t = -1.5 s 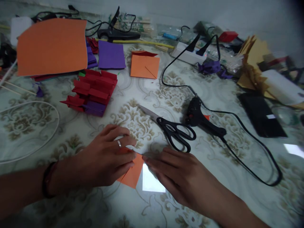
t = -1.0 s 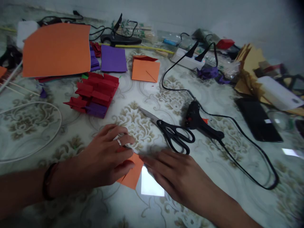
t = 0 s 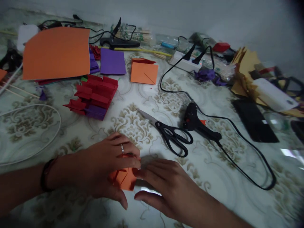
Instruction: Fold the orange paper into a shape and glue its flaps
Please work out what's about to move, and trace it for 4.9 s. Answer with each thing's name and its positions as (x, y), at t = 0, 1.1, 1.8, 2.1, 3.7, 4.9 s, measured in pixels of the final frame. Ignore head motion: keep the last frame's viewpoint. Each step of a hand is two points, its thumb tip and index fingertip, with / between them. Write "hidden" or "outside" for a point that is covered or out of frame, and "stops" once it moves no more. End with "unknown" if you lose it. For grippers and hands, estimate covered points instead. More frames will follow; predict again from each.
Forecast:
folded orange paper: (125, 176) (129, 180) (127, 164) (126, 162) (127, 162) (128, 160)
black hot glue gun: (197, 123) (197, 123) (197, 123) (192, 119) (181, 170) (187, 165)
left hand: (131, 201)/(139, 170) (128, 161)/(136, 143) (124, 148)/(134, 149) (126, 147)/(131, 144) (128, 147)/(137, 140) (127, 146)/(133, 141)
right hand: (133, 199)/(134, 179) (149, 158)/(138, 163) (204, 123)/(193, 120) (193, 128)/(192, 120) (168, 166)/(178, 176) (175, 163)/(183, 170)

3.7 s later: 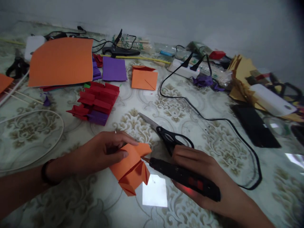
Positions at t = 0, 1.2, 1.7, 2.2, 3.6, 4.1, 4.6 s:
folded orange paper: (130, 168) (130, 167) (131, 167) (131, 170) (131, 175) (130, 175) (131, 170)
black hot glue gun: (184, 177) (191, 172) (195, 171) (193, 172) (172, 173) (172, 176) (173, 183)
right hand: (171, 173)/(182, 183) (178, 169)/(186, 177) (180, 167)/(187, 174) (181, 167)/(191, 177) (164, 170)/(173, 175) (166, 174)/(171, 177) (169, 179)/(174, 184)

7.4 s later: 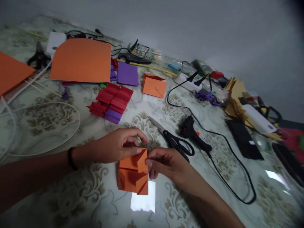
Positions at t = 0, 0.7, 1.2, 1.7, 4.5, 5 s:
folded orange paper: (133, 170) (138, 165) (139, 167) (142, 170) (143, 166) (144, 161)
left hand: (142, 152)/(148, 145) (138, 156)/(148, 144) (142, 161)/(148, 147) (142, 158)/(128, 157) unknown
right hand: (142, 166)/(147, 168) (143, 163)/(148, 168) (146, 159)/(154, 174) (144, 164)/(156, 175) (151, 159)/(151, 164) (154, 157)/(155, 159)

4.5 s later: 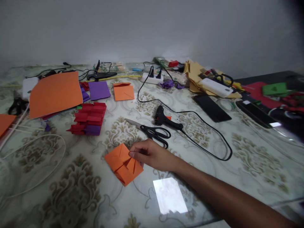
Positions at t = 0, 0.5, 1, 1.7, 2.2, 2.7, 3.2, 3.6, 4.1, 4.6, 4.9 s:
folded orange paper: (124, 163) (124, 160) (124, 161) (127, 173) (130, 172) (129, 169) (125, 155) (126, 152) stops
right hand: (127, 155)/(133, 160) (128, 152)/(134, 154) (128, 155)/(133, 154) (128, 157)/(141, 161) (128, 151)/(140, 162) (129, 149)/(140, 160) (127, 149)/(136, 156) (129, 148)/(134, 154) (129, 151)/(133, 158) (129, 148)/(136, 158) (129, 148)/(134, 159)

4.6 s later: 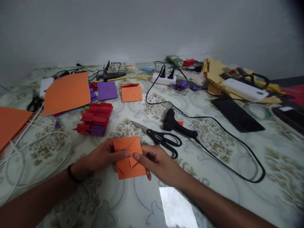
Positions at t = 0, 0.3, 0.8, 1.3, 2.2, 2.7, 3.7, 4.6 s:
left hand: (131, 153)/(131, 159) (131, 153)/(131, 159) (131, 153)/(132, 159) (130, 149)/(130, 157) (129, 147)/(127, 153) (130, 151)/(127, 156) (130, 156)/(125, 160) (132, 161)/(126, 166)
right hand: (132, 154)/(140, 165) (132, 153)/(137, 165) (131, 155)/(139, 166) (130, 160)/(139, 165) (132, 154)/(138, 170) (130, 158)/(140, 172) (129, 165)/(135, 171) (132, 165)/(132, 169)

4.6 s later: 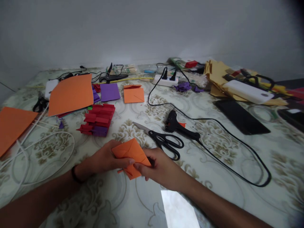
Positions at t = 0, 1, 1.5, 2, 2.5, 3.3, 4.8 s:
folded orange paper: (132, 158) (129, 153) (123, 152) (122, 153) (126, 158) (128, 163) (131, 160)
left hand: (134, 161)/(128, 167) (133, 158)/(129, 160) unknown
right hand: (134, 166)/(134, 170) (138, 163)/(146, 164) (139, 162)/(147, 165) (139, 162)/(147, 166) (135, 157)/(148, 169) (134, 159)/(147, 172) (135, 153)/(141, 167)

